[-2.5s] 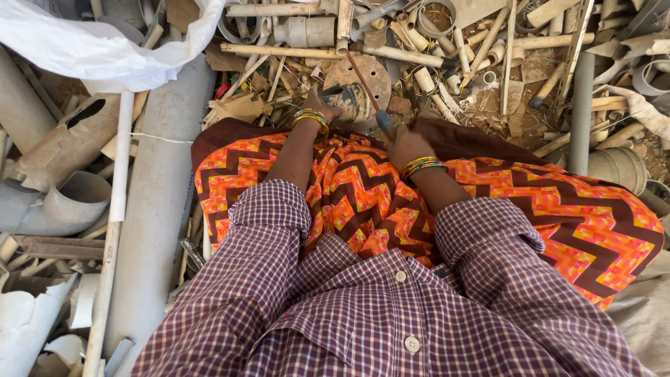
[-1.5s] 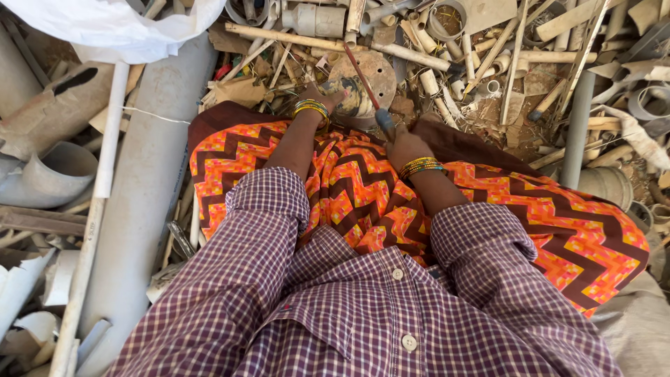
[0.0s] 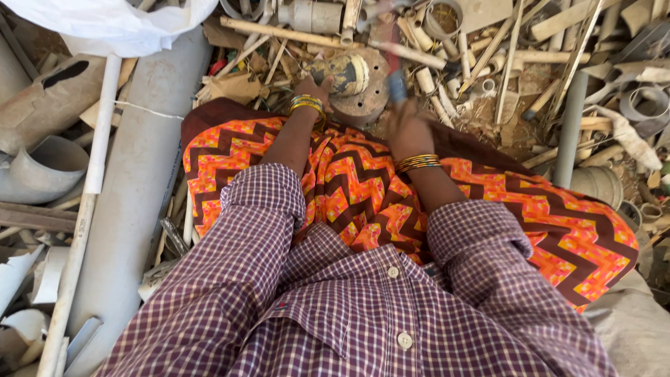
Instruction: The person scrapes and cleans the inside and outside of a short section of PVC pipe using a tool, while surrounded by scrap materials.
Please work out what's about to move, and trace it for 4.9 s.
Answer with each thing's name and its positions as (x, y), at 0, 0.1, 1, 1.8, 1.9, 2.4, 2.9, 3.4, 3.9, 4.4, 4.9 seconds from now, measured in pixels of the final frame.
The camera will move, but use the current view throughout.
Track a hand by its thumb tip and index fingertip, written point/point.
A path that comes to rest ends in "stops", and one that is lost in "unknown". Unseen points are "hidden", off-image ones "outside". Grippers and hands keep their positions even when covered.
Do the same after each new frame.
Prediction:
red-bladed knife with blue-wrapped handle: (394, 65) (373, 87) (381, 83) (376, 72) (381, 64) (370, 86) (377, 88) (384, 63) (376, 88) (382, 63) (375, 89)
left hand: (332, 83)/(307, 79) (331, 79)/(308, 77) (331, 80)/(308, 75) (334, 81)/(308, 76) (336, 80)/(310, 78) (333, 80)/(309, 77) (327, 79)/(315, 86) (325, 75)/(314, 86) (329, 74)/(322, 88) (337, 77)/(335, 86) (337, 77)/(338, 84)
right hand: (393, 118)/(408, 112) (386, 126)/(403, 114) (386, 122)/(400, 117) (386, 120)/(401, 108) (385, 118)/(401, 110) (382, 124)/(396, 122) (385, 127)/(399, 122) (388, 115)/(404, 110) (391, 126)/(404, 119) (386, 115)/(400, 113) (388, 125)/(399, 120)

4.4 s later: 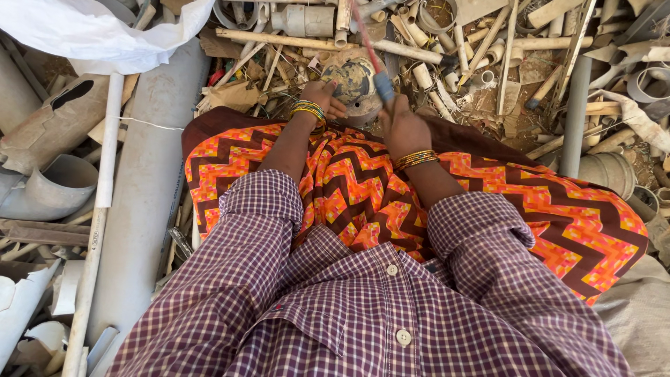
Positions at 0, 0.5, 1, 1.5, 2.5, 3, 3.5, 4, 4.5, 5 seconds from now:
stained gray PVC elbow fitting: (349, 79) (347, 82) (345, 77) (344, 74) (343, 88) (345, 91) (342, 91) (348, 87) (342, 75) (351, 82)
red-bladed knife with blue-wrapped handle: (376, 64) (371, 90) (371, 89) (374, 87) (371, 81) (368, 85) (370, 89) (368, 80) (367, 96) (377, 89)
left hand: (333, 81)/(332, 89) (333, 80)/(335, 87) (337, 86)/(317, 76) (335, 92)/(324, 63) (333, 81)/(324, 78) (334, 83)/(326, 79) (332, 83)/(324, 77) (336, 82)/(328, 77) (324, 73)/(310, 74) (352, 88)/(322, 74)
right hand: (382, 115)/(397, 112) (385, 125)/(396, 119) (386, 133)/(400, 119) (388, 132)/(399, 122) (379, 122)/(391, 115) (374, 120)/(391, 110) (375, 123)/(389, 119) (377, 123)/(390, 116) (376, 131)/(386, 123) (384, 122)/(396, 117)

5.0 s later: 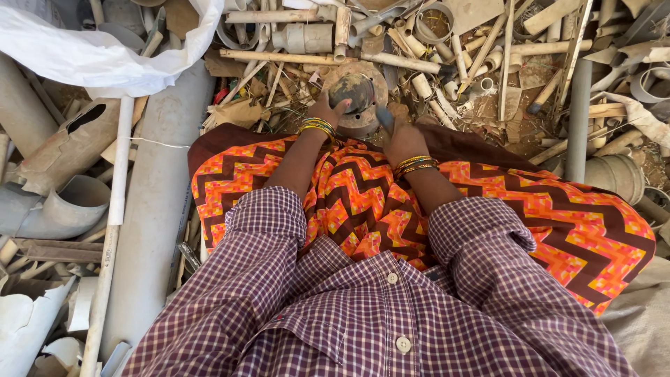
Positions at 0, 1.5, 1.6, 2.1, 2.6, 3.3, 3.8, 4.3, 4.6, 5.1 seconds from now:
left hand: (352, 101)/(323, 88) (343, 109)/(326, 86) (341, 108)/(325, 87) (351, 119)/(328, 86) (350, 119)/(326, 84) (350, 120)/(329, 83) stops
right hand: (384, 132)/(396, 127) (376, 134)/(392, 112) (384, 141)/(390, 130) (387, 139)/(391, 128) (378, 136)/(389, 126) (388, 133)/(392, 122) (379, 138)/(390, 126) (373, 129)/(389, 117) (376, 127)/(390, 118) (383, 138)/(394, 132)

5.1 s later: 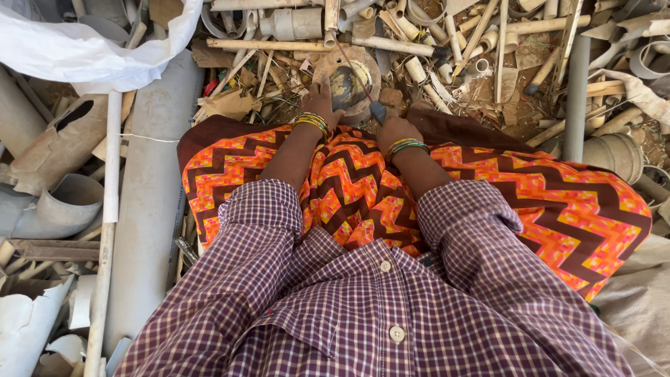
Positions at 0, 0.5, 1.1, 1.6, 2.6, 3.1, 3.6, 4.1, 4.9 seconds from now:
stained gray PVC elbow fitting: (347, 85) (345, 86) (343, 85) (342, 85) (341, 86) (342, 88) (344, 91) (342, 91) (315, 65)
red-bladed knife with blue-wrapped handle: (367, 94) (377, 59) (371, 82) (369, 86) (370, 95) (370, 79) (369, 86) (372, 78) (375, 78)
left hand: (343, 113)/(325, 75) (348, 116)/(314, 84) (347, 113)/(310, 83) (346, 116)/(314, 87) (344, 117)/(313, 88) (342, 123)/(316, 96) (342, 125)/(315, 88) (343, 127)/(311, 91) (320, 95)/(304, 87)
right hand: (381, 128)/(392, 121) (377, 103)/(392, 93) (377, 114)/(390, 101) (377, 118)/(391, 107) (384, 123)/(391, 114) (378, 113)/(390, 99) (380, 116)/(391, 102) (379, 115)/(391, 96) (383, 121)/(403, 96)

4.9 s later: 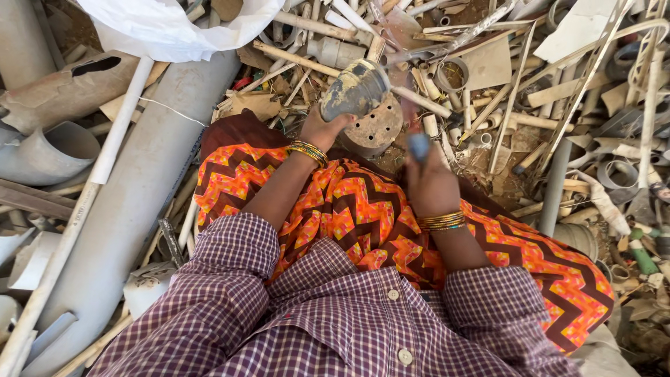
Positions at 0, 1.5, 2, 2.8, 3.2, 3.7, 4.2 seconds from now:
red-bladed knife with blue-wrapped handle: (411, 117) (408, 113) (405, 113) (396, 119) (383, 120) (375, 127) (375, 125)
left hand: (353, 117)/(335, 106) (326, 92)/(351, 117) (323, 89)/(353, 113) (331, 93)/(352, 120) (340, 98)/(348, 116) (345, 102)/(344, 112) (348, 104)/(346, 116)
right hand: (409, 156)/(431, 140) (401, 148)/(418, 140) (400, 149)/(413, 145) (397, 151)/(413, 149) (391, 157)/(403, 140) (386, 159)/(401, 150) (386, 156)/(405, 152)

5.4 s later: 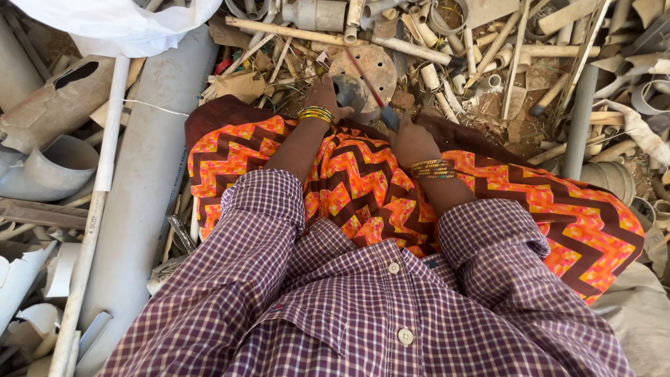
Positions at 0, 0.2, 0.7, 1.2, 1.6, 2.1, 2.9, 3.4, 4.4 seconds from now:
stained gray PVC elbow fitting: (350, 93) (349, 85) (345, 82) (345, 84) (345, 83) (347, 85) (336, 84) (327, 54) (353, 96)
red-bladed knife with blue-wrapped handle: (377, 98) (375, 88) (383, 110) (368, 91) (373, 105) (370, 95) (371, 98) (375, 64) (416, 73)
left hand: (352, 113)/(325, 74) (351, 108)/(327, 66) (349, 104)/(322, 62) (349, 106)/(322, 64) (350, 104)/(324, 64) (349, 107)/(322, 64) (342, 97)/(308, 67) (309, 54)/(284, 38) (334, 62)/(351, 64)
right hand: (388, 134)/(403, 128) (386, 130)/(401, 117) (387, 139)/(403, 130) (379, 131)/(393, 122) (375, 141)/(390, 129) (373, 131)/(386, 124) (373, 133)/(385, 136) (380, 115)/(377, 97) (415, 84)/(410, 86)

